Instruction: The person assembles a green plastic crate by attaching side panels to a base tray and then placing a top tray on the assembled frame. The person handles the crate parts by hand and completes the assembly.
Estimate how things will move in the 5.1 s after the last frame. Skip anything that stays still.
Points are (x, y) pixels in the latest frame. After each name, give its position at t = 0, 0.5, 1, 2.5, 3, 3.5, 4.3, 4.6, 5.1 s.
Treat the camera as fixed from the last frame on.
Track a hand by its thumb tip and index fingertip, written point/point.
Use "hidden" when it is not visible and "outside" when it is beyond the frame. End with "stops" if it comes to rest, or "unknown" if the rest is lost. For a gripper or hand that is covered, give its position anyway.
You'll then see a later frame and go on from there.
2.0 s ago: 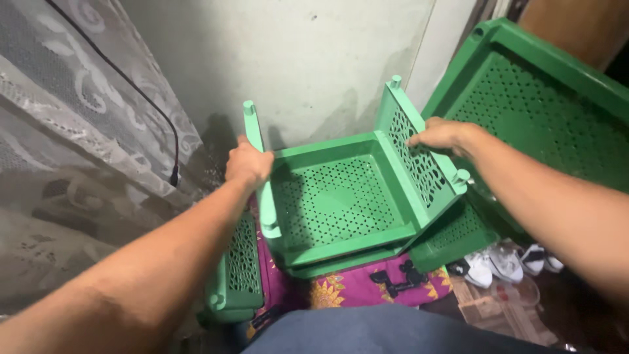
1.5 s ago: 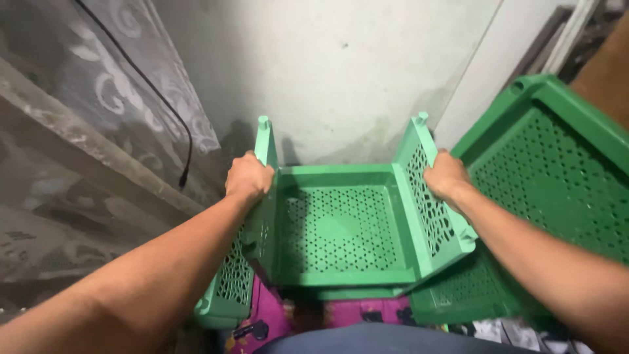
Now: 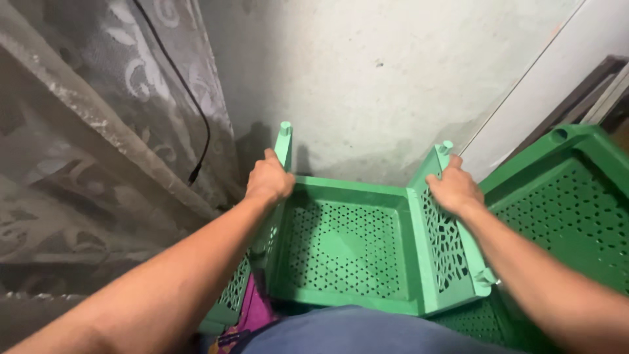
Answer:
light green lattice side panel: (273, 202) (278, 204) (265, 211) (277, 221) (275, 221) (275, 221) (266, 229) (264, 236) (271, 232)
light green lattice side panel: (447, 236) (450, 237) (435, 234) (468, 272) (454, 265) (439, 245) (448, 271) (448, 271) (447, 252)
left hand: (290, 176)/(272, 159) (293, 177)/(272, 160) (280, 212)/(258, 200) (298, 244)/(288, 203) (290, 195)/(267, 157) (291, 124)/(258, 104) (278, 185)/(264, 169) (277, 185)/(264, 168) (283, 179)/(270, 150)
right hand: (430, 178)/(459, 157) (440, 209)/(471, 178) (436, 240)/(439, 235) (472, 286)/(467, 276) (460, 277)/(459, 269) (453, 263)/(448, 256) (430, 188)/(462, 152) (430, 169)/(464, 135) (427, 219)/(433, 210)

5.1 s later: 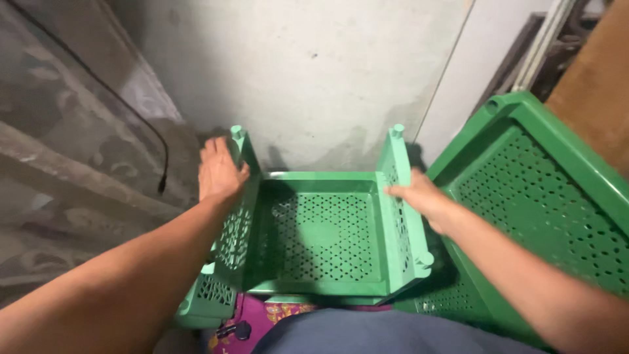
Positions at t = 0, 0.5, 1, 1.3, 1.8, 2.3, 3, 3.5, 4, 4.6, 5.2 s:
light green lattice side panel: (234, 216) (230, 204) (230, 204) (230, 204) (230, 204) (230, 204) (236, 223) (233, 211) (234, 206) stops
light green lattice side panel: (403, 216) (406, 194) (402, 187) (399, 184) (403, 203) (409, 234) (407, 235) (391, 216) (405, 207) (399, 205) (401, 197)
left hand: (243, 166)/(227, 140) (429, 234)/(422, 237) (408, 266)/(392, 232) (400, 274)/(391, 258) (383, 277)/(388, 263) (246, 171)/(212, 143) (245, 200)/(230, 163) (248, 203)/(238, 194) (246, 201)/(236, 196) (251, 156)/(204, 115) (249, 155)/(221, 123)
right hand: (384, 187)/(395, 178) (396, 177)/(389, 176) (398, 196)/(393, 201) (398, 203)/(392, 205) (390, 172)/(403, 139) (388, 191)/(399, 159) (375, 171)/(390, 137) (384, 130)/(416, 109) (395, 142)/(430, 122) (388, 169)/(408, 159) (381, 147)/(398, 146)

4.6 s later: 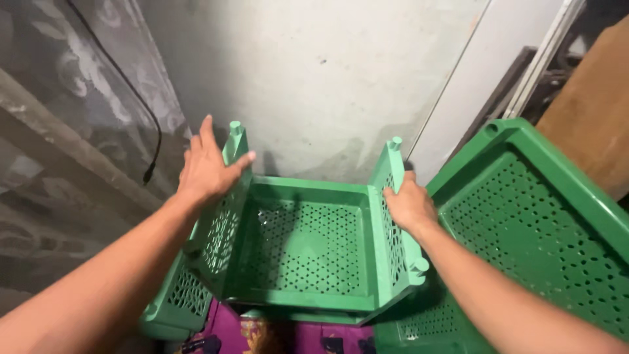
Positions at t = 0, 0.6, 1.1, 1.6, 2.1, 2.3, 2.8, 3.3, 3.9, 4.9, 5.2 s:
green perforated plastic tray: (536, 241) (536, 241) (536, 241) (498, 216) (540, 228) (571, 210) (584, 226) outside outside outside outside
light green lattice side panel: (221, 216) (225, 218) (233, 205) (220, 198) (231, 191) (233, 190) (134, 298) stops
light green lattice side panel: (397, 226) (398, 218) (409, 220) (359, 286) stops
left hand: (250, 166)/(205, 121) (246, 167)/(220, 132) (248, 159)/(225, 130) (237, 154)/(217, 124) (250, 140)/(232, 117) (248, 142)/(232, 119) (370, 221)/(351, 200) (314, 353)/(298, 296) outside outside (98, 326)/(115, 318)
right hand: (386, 190)/(405, 182) (381, 168)/(395, 169) (380, 158)/(415, 122) (547, 203)/(595, 162) (593, 189)/(617, 160) outside outside (532, 311)/(523, 285) outside outside/(475, 335) (432, 294)/(435, 274)

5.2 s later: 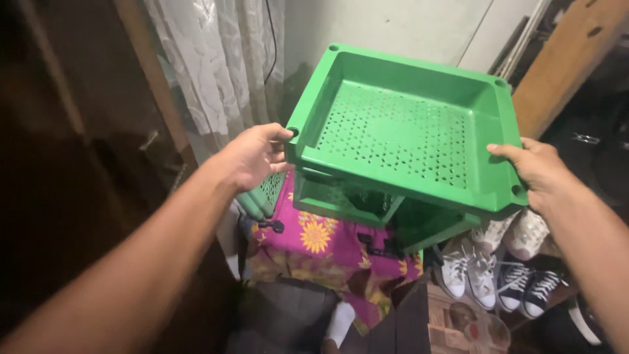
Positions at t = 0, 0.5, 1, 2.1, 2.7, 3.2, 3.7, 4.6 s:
green perforated plastic tray: (403, 133) (384, 109) (381, 108) (370, 96) (369, 97) (369, 97) (366, 96) (365, 104)
left hand: (289, 132)/(292, 135) (290, 97)/(298, 106) (297, 110)/(300, 105) (292, 96)/(298, 107) (288, 98)/(292, 109) (290, 96)/(295, 109) (291, 93)/(296, 105) (308, 73)/(283, 57)
right hand: (494, 149)/(493, 145) (454, 114)/(453, 113) (446, 116)/(447, 114) (436, 117)/(443, 114) (437, 116)/(440, 115) (435, 112)/(435, 111) (431, 114)/(429, 112) (430, 114)/(429, 117)

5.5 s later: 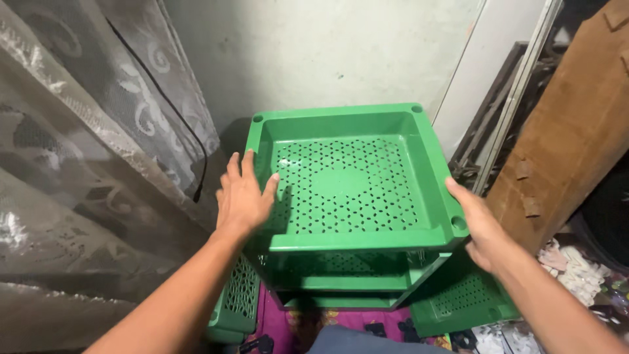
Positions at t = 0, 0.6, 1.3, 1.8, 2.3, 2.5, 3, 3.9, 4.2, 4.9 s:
green perforated plastic tray: (346, 180) (345, 169) (341, 190) (341, 195) (349, 200) (350, 196) (361, 199) (362, 190) (363, 197) (362, 198)
left hand: (276, 178)/(245, 150) (465, 272)/(497, 222) (432, 168)/(416, 144) (258, 211)/(232, 183) (261, 230)/(240, 198) (265, 228)/(244, 191) (268, 58)/(256, 73) (285, 111)/(293, 131) (281, 116)/(290, 134) (284, 115)/(280, 134)
right hand: (447, 183)/(429, 189) (460, 248)/(462, 231) (479, 188)/(469, 170) (404, 197)/(410, 170) (411, 108)/(430, 93) (400, 145)/(420, 119) (411, 148)/(431, 119) (421, 134)/(426, 129) (424, 139)/(425, 117) (420, 137)/(431, 121)

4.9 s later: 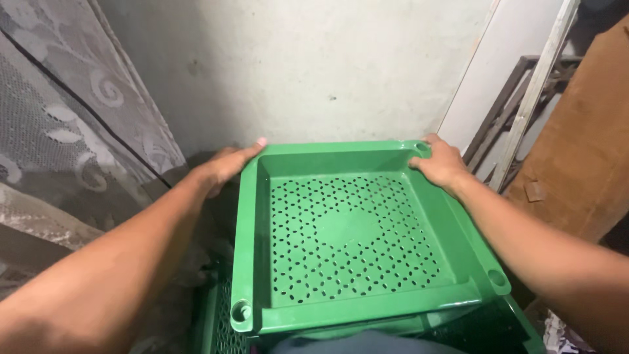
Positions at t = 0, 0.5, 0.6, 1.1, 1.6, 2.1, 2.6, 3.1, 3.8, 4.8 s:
green perforated plastic tray: (354, 231) (358, 231) (355, 234) (350, 232) (356, 247) (354, 245) (363, 241) (363, 243) (347, 239) (358, 248)
left hand: (267, 141)/(259, 159) (267, 176)/(266, 169) (271, 173)/(272, 171) (252, 140)/(261, 171) (259, 197)/(266, 174) (259, 195)/(264, 179) (257, 196)/(264, 181) (291, 144)/(285, 143) (286, 152)/(276, 147) (266, 255)/(236, 248)
right hand: (412, 164)/(422, 146) (408, 163)/(419, 149) (407, 163)/(416, 149) (389, 160)/(399, 130) (291, 180)/(260, 162) (279, 186)/(263, 171) (281, 186)/(268, 166) (330, 176)/(324, 152) (416, 173)/(435, 162) (406, 147)/(408, 158)

